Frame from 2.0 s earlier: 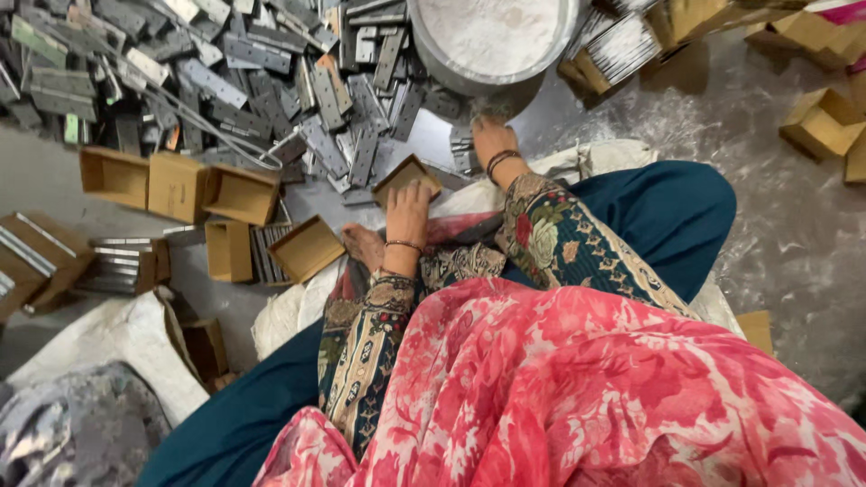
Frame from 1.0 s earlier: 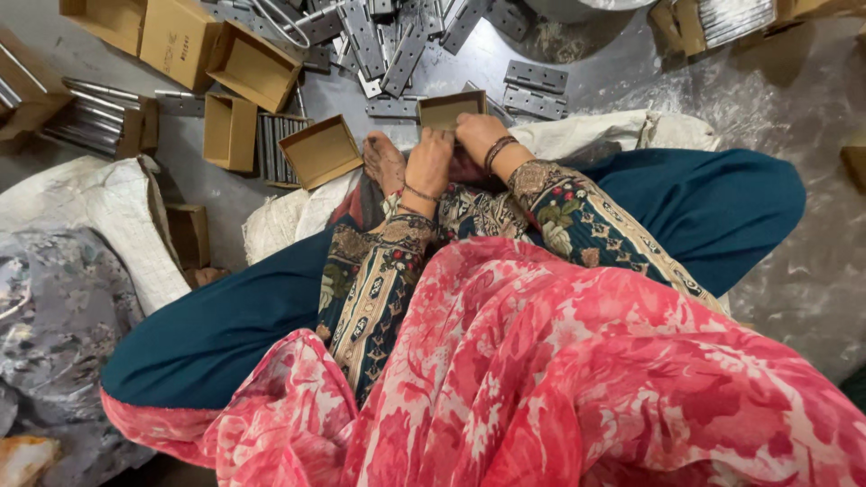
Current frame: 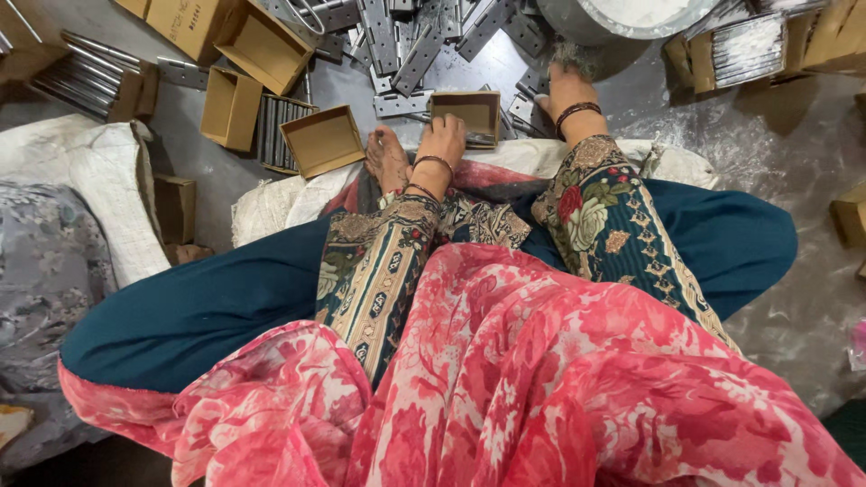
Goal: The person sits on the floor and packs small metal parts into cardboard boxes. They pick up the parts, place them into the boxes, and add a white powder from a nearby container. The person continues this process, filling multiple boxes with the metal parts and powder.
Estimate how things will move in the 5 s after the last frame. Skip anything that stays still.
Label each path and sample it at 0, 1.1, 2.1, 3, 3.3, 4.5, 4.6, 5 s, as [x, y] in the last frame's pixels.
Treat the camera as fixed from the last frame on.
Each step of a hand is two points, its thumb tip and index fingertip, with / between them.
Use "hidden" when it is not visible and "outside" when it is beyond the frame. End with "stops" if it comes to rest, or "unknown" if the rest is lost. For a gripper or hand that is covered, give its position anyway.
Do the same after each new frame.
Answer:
metal hinge: [563, 61] [472, 139] hidden hidden hidden hidden hidden hidden
left hand: [453, 137]/[453, 126] [454, 139]/[455, 132] [457, 136]/[458, 129] [458, 141]/[465, 119] [456, 136]/[459, 126] [451, 155]/[453, 124] stops
right hand: [538, 101]/[553, 72] [489, 136]/[486, 136] [481, 132]/[480, 130] [534, 106]/[543, 99] [478, 134]/[476, 132] [572, 219]/[586, 190] [505, 164]/[515, 133] [545, 126]/[554, 114]

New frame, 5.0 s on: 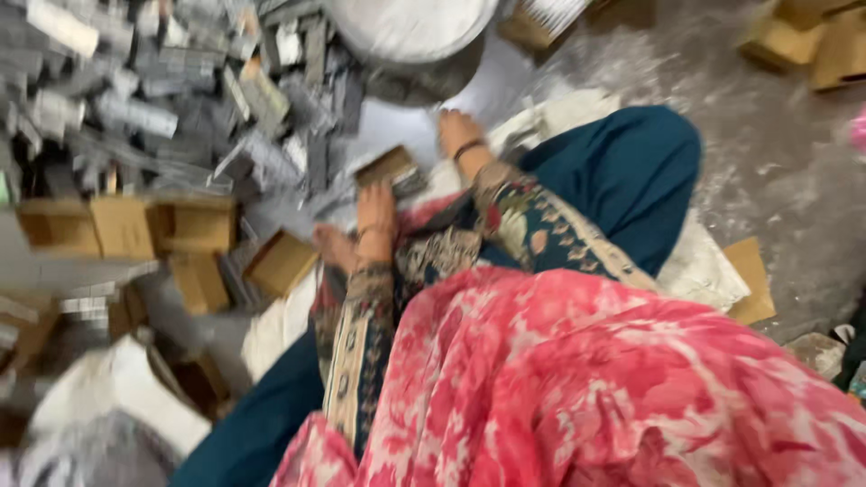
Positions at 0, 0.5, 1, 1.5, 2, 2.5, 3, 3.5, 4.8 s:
small open cardboard box: [388, 173] [387, 172] [384, 170] [355, 167] [346, 190] [350, 185] [353, 184] [354, 183] [162, 184]
metal hinge: hidden [417, 112] [385, 166] hidden hidden hidden hidden hidden hidden
left hand: [384, 196]/[384, 174] [391, 196]/[393, 168] [393, 193]/[392, 173] [380, 197]/[377, 187] [368, 211]/[360, 203] [362, 208]/[352, 186] [363, 211]/[353, 197] [364, 205]/[355, 187] [214, 205]/[178, 199]
right hand: [442, 131]/[443, 117] [419, 127]/[428, 113] [398, 166]/[398, 153] [377, 173]/[381, 173] [369, 184]/[372, 182] [369, 191]/[370, 187] [369, 198]/[368, 191] [380, 200]/[362, 179] [314, 220]/[277, 213]

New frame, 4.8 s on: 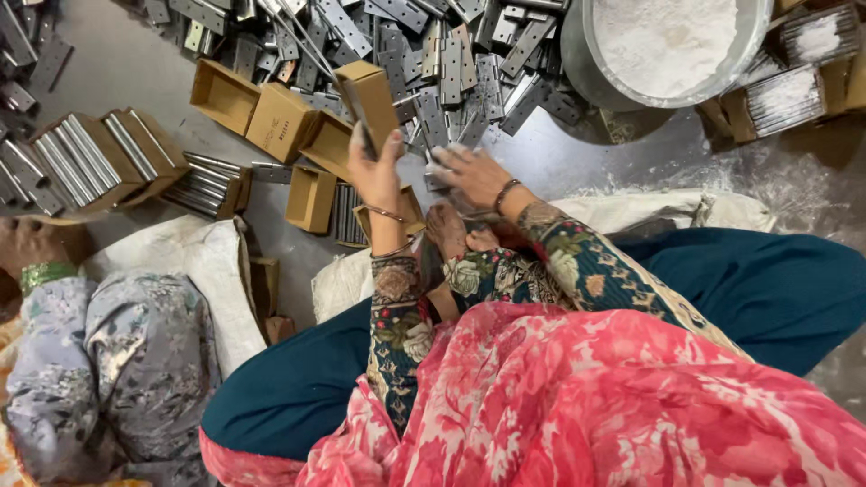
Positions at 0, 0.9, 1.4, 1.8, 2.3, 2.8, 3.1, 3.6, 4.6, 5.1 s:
small open cardboard box: [368, 103] [443, 165] [467, 200] [460, 179] [493, 166] [489, 168] [492, 163] [492, 168] stops
metal hinge: hidden hidden hidden hidden [582, 120] [491, 140] [478, 158] hidden hidden hidden
metal hinge: hidden hidden hidden [552, 144] [552, 144] [552, 144] [552, 144] [525, 130] [510, 126] [462, 150]
left hand: [397, 137]/[370, 120] [447, 193]/[430, 169] [464, 221]/[463, 190] [455, 197]/[461, 173] [481, 193]/[487, 165] [492, 196]/[492, 167] [486, 189]/[487, 171] [492, 190]/[500, 158] [485, 192]/[485, 167] [486, 189]/[486, 167]
right hand: [454, 186]/[430, 166] [497, 162]/[473, 149] [526, 162]/[525, 147] [542, 153]/[542, 151] [566, 137]/[590, 130] [496, 153]/[500, 143] [497, 166]/[499, 164] [534, 134]/[534, 129] [533, 144]/[542, 138] [499, 156]/[500, 154]

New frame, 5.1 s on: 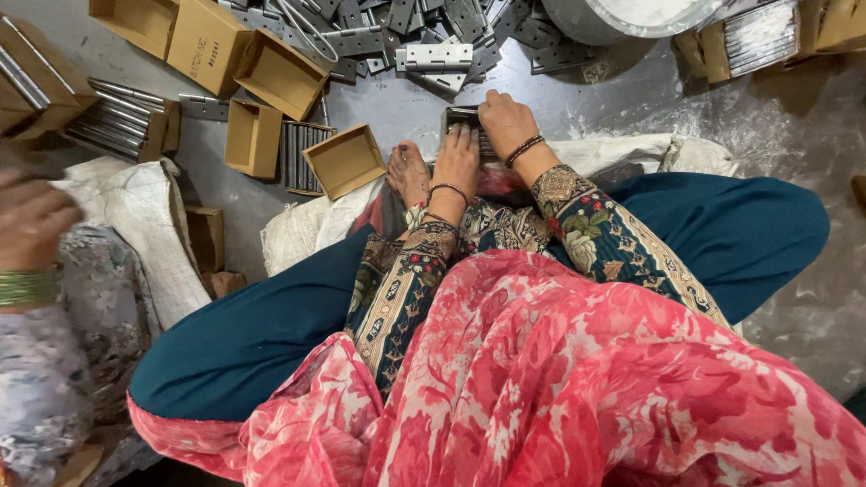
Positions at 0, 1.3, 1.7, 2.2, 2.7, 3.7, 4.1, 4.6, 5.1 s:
metal hinge: [560, 58] [560, 58] [560, 58] [560, 58] [534, 85] [456, 112] hidden hidden hidden
shiny metal hinge: [438, 57] [438, 57] [438, 57] [438, 57] [438, 57] [438, 57] [438, 57] [429, 55] [468, 105]
left hand: [470, 155]/[472, 129] [471, 158]/[475, 127] [471, 157]/[472, 130] [471, 156]/[474, 127] [468, 156]/[462, 112] [464, 148]/[462, 133] [463, 151]/[462, 129] [471, 157]/[471, 139] [469, 151]/[469, 134]
right hand: [489, 118]/[490, 116] [490, 137]/[486, 108] [486, 122]/[484, 117] [488, 102]/[486, 81] [551, 92]/[551, 76] [473, 117]/[472, 113] [471, 105]/[467, 94] [448, 79]/[447, 54] [494, 111]/[494, 109]

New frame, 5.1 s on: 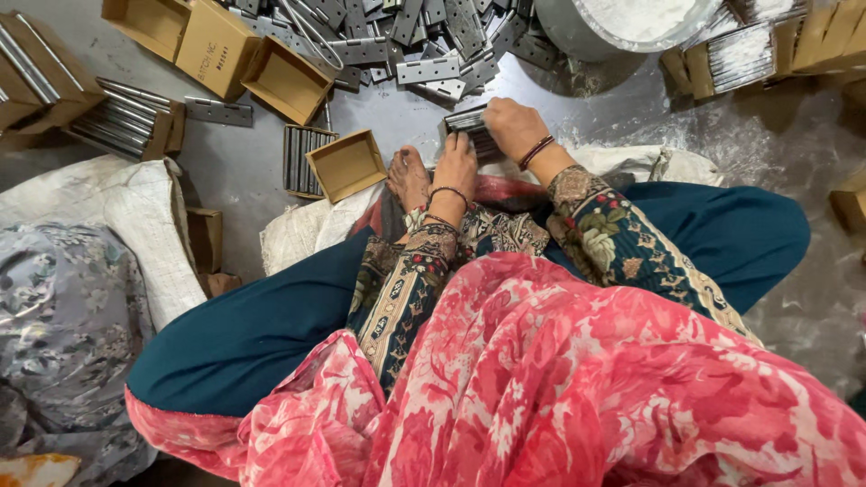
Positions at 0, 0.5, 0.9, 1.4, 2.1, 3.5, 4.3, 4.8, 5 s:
left hand: [467, 161]/[467, 145] [468, 175]/[466, 130] [468, 160]/[467, 127] [468, 157]/[465, 123] [472, 158]/[464, 121] [456, 155]/[455, 123] [449, 135]/[443, 121] [450, 134]/[444, 113] [446, 129]/[440, 110]
right hand: [493, 122]/[493, 120] [480, 127]/[480, 126] [485, 127]/[483, 126] [480, 168]/[492, 111] [480, 141]/[485, 101] [505, 115]/[501, 108] [499, 123]/[505, 102] [506, 121]/[500, 100] [501, 115]/[497, 95]

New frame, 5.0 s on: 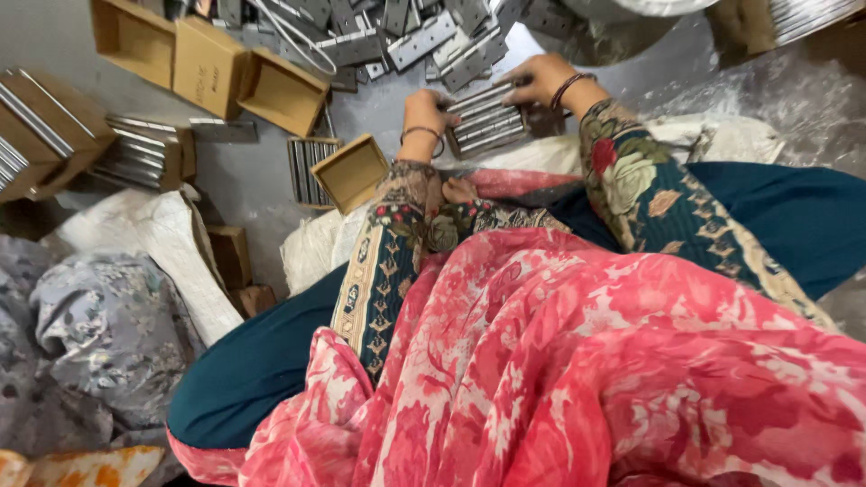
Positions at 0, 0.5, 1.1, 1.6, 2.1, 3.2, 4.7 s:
small open cardboard box: [486, 119] [475, 94] [475, 94] [475, 94] [468, 107] outside outside
small open cardboard box: [352, 173] [352, 173] [352, 173] [352, 173] [352, 173] [352, 173] [416, 73]
left hand: [457, 123]/[450, 104] [432, 114]/[431, 97] [433, 121]/[434, 110] [440, 121]/[440, 109] [437, 119]/[437, 108] [433, 106]/[436, 93] [447, 124]/[450, 101]
right hand: [511, 105]/[507, 84] outside outside [485, 95]/[479, 85] [480, 119]/[454, 91] outside [559, 61]/[549, 25]

